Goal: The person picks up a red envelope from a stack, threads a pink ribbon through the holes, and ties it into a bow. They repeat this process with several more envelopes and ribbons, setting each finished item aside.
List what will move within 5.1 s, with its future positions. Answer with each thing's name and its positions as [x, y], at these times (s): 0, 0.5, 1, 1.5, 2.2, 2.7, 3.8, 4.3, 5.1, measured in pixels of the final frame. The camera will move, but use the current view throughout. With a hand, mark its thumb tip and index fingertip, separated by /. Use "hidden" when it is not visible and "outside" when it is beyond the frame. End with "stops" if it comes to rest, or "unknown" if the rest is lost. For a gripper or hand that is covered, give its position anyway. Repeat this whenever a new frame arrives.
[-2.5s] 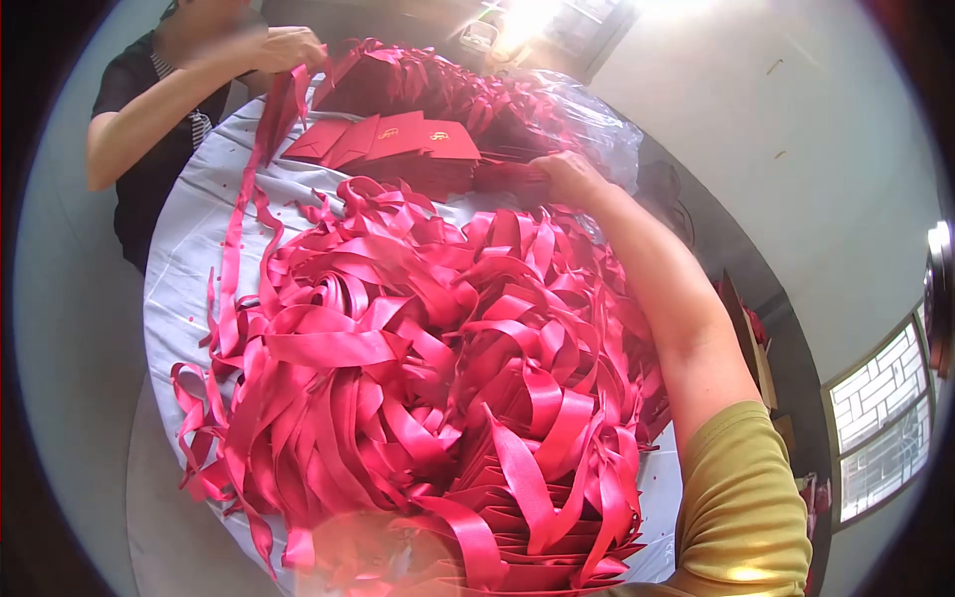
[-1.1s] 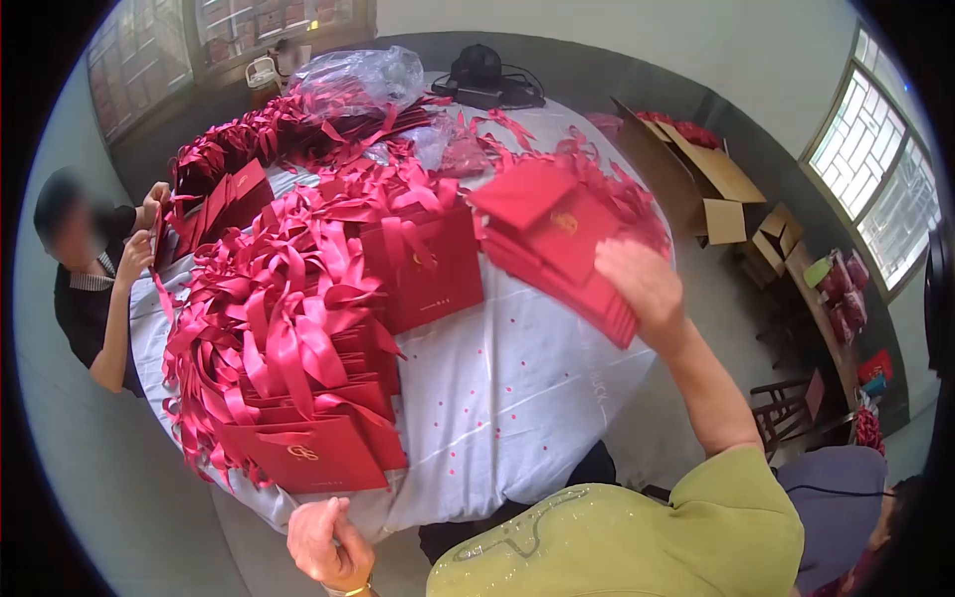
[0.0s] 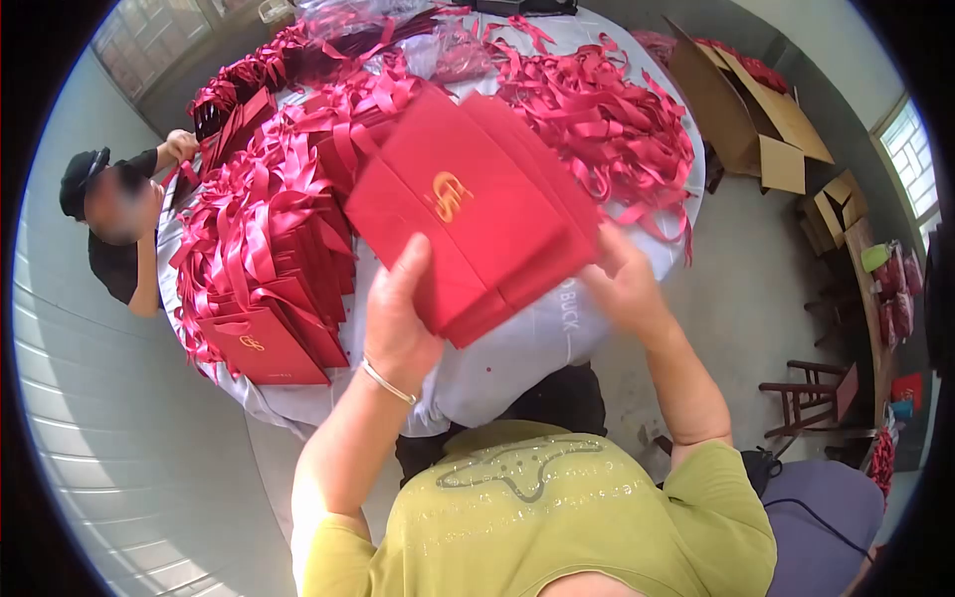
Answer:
stack of flat red paper bags: [472, 212] [456, 229] [544, 230] [548, 240] [539, 242] [531, 248] stops
pink satin ribbon: hidden hidden hidden hidden hidden hidden [588, 141] [541, 74] [464, 219]
left hand: [422, 240]/[437, 216] [412, 247]/[430, 230] [501, 296]/[491, 259] [396, 210]/[374, 195] [511, 275]/[477, 213] [490, 277]/[455, 205] [490, 292]/[492, 246] [477, 281]/[481, 242] [438, 227]/[455, 217]
right hand: [563, 279]/[568, 224] [584, 339]/[581, 266] [597, 224]/[596, 198] [600, 219]/[596, 187] [576, 221]/[602, 182] [588, 217]/[607, 182] [575, 142]/[586, 144] [526, 74]/[534, 84] [499, 210]/[495, 196]

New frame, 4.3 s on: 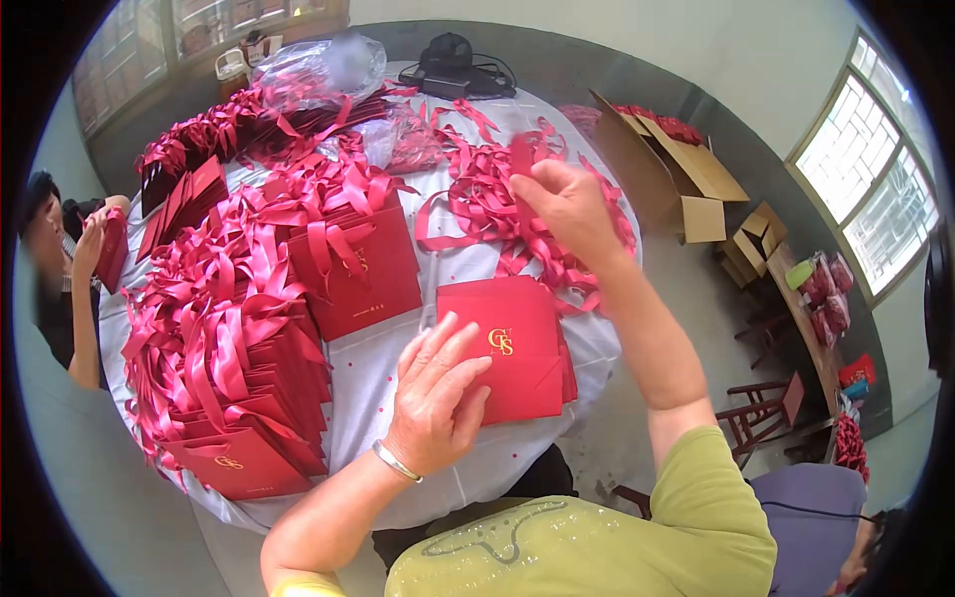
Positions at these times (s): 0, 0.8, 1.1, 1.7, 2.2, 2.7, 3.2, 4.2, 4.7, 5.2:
red paper bag with gold logo: hidden hidden hidden [513, 358] [516, 363] [507, 387] [493, 434] [485, 425] [478, 432] [505, 445]
pink satin ribbon: [524, 187] [463, 336] [515, 307] hidden hidden hidden hidden hidden hidden [542, 412]
left hand: [476, 391]/[483, 358] [440, 345]/[451, 332] [457, 359]/[449, 331] [504, 353]/[514, 304] [523, 349]/[538, 312] [518, 354]/[505, 334] [494, 396]/[497, 386] [468, 388]/[479, 387] [474, 395]/[477, 387] [516, 425]/[508, 414]
right hand: [511, 187]/[516, 196] [496, 325]/[495, 314] [533, 295]/[516, 277] [527, 430]/[545, 363] [521, 423]/[540, 364] [529, 434]/[535, 401] [534, 405]/[537, 390] [508, 387]/[511, 381] [494, 388]/[501, 375] [517, 406]/[494, 403]

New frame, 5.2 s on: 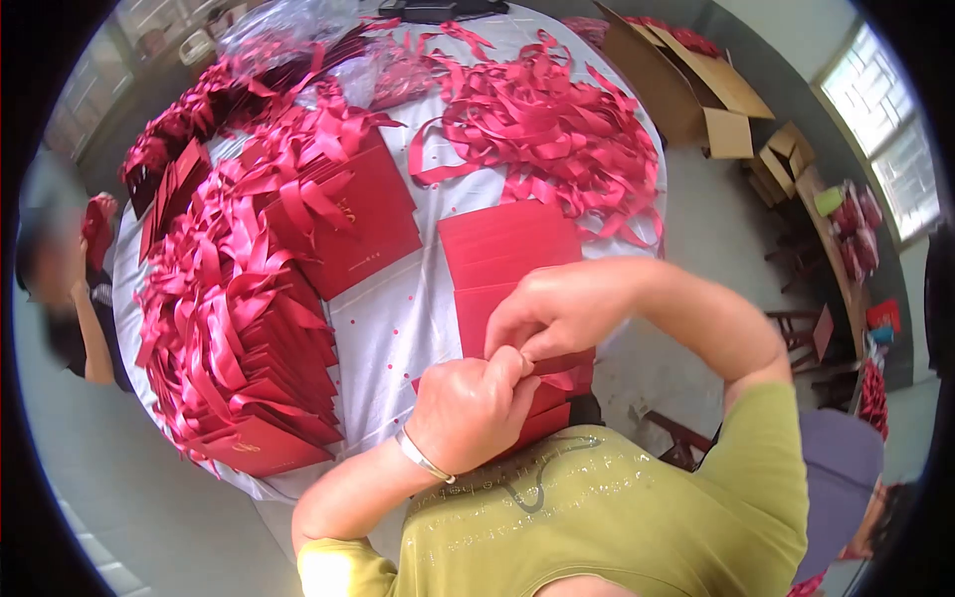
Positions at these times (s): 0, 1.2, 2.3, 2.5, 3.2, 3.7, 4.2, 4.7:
red paper bag with gold logo: [515, 406] [519, 408] [502, 398] [503, 396] [484, 412] [489, 417] [484, 424] [504, 429]
pink satin ribbon: [555, 366] [524, 338] [496, 321] [505, 321] [477, 338] [477, 335] [475, 326] [529, 425]
left hand: [526, 381]/[515, 371] [527, 367]/[519, 352] [485, 366]/[487, 353] [464, 375]/[471, 361] [438, 384]/[454, 379] [444, 382]/[458, 378] [442, 388]/[457, 387] [470, 418]/[448, 408]
right hand: [526, 361]/[500, 357] [575, 378]/[585, 361] [520, 363]/[519, 349] [531, 357]/[526, 344] [484, 388]/[473, 374] [475, 389]/[476, 387] [467, 398]/[471, 389] [469, 384]/[459, 377]

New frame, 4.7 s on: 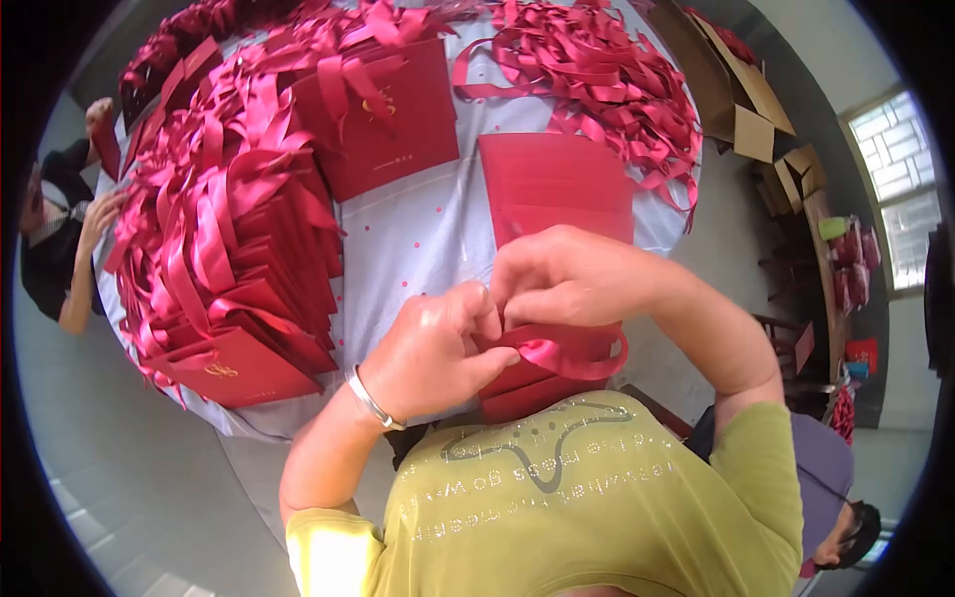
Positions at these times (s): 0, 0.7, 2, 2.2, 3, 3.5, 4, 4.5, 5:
red paper bag with gold logo: [545, 366] [565, 365] [560, 371] [559, 372] [558, 376] [561, 375] [566, 369] [563, 368] [606, 297]
pink satin ribbon: [575, 364] [586, 380] [558, 280] [554, 283] [545, 279] [553, 288] [546, 282] [537, 277] [524, 214]
left hand: [503, 351]/[482, 335] [510, 365]/[536, 356] [529, 361]/[533, 337] [530, 360]/[533, 335] [531, 360]/[536, 337] [532, 361]/[527, 328] [530, 363]/[532, 331] [512, 332]/[517, 309] [417, 242]/[441, 248]
right hand: [514, 308]/[500, 299] [532, 348]/[506, 328] [546, 207]/[543, 196] [553, 231]/[559, 217] [527, 224]/[517, 207] [532, 230]/[534, 225] [541, 190]/[546, 181] [644, 324]/[634, 314] [621, 364]/[636, 349]

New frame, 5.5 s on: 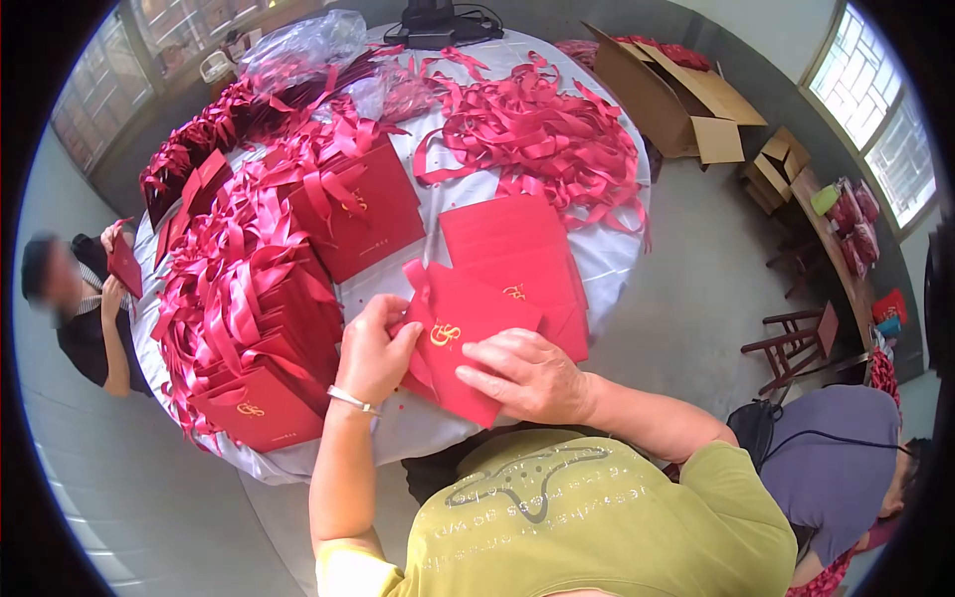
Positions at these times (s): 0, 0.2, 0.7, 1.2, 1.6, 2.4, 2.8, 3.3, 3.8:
stack of flat red paper bags: [515, 266] [515, 254] [506, 241] [503, 250] [501, 257] [440, 133] stops
red paper bag with gold logo: [466, 340] [439, 323] [453, 351] [467, 386] [470, 385] [457, 374] [465, 364] [462, 361] [447, 364]
pink satin ribbon: [418, 284] [384, 254] [397, 261] [429, 287] [423, 294] [423, 288] [422, 281] [413, 273] [413, 270]
pink satin ribbon: hidden hidden hidden hidden hidden hidden [522, 134] [470, 231] [401, 311]
left hand: [407, 322]/[395, 301] [379, 306]/[376, 286] [400, 320]/[401, 302] [426, 352]/[431, 333] [429, 351]/[432, 330] [427, 338]/[431, 323] [427, 329]/[425, 316] [447, 322]/[444, 299] [371, 281]/[380, 281]
right hand: [496, 397]/[469, 367] [525, 378]/[518, 300] [515, 282]/[559, 188] [514, 250]/[552, 183] [529, 250]/[526, 208] [447, 93]/[471, 60] [529, 142]/[529, 130] [467, 246]/[487, 230] [476, 357]/[478, 350]

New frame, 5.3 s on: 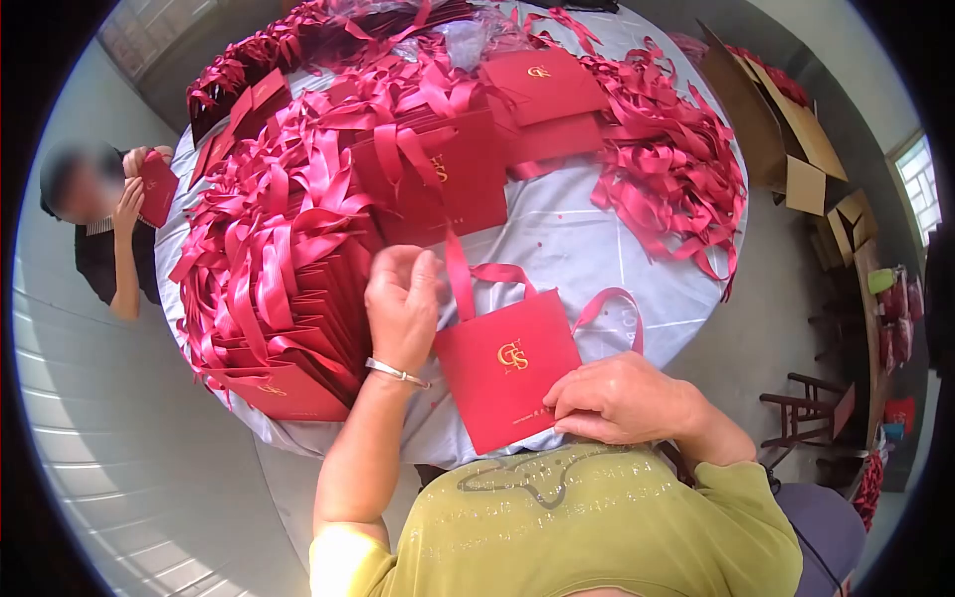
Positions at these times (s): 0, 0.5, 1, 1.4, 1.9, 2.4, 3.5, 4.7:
red paper bag with gold logo: [510, 370] [523, 372] [531, 379] [529, 379] [525, 385] [531, 401] [532, 405] [526, 408]
pink satin ribbon: [612, 303] [617, 300] [621, 295] [618, 294] [620, 301] [589, 348] [550, 326] [560, 311]
left hand: [434, 259]/[421, 253] [521, 330]/[526, 309] [518, 328]/[519, 313] [515, 328]/[520, 314] [515, 330]/[520, 318] [536, 348]/[527, 333] [541, 361]/[526, 346] [538, 361]/[531, 342]
right hand: [563, 428]/[570, 416] [555, 410]/[558, 398] [566, 335]/[567, 325] [555, 337]/[557, 327] [541, 337]/[545, 331] [555, 316]/[551, 312] [528, 258]/[523, 255] [538, 257]/[544, 243]

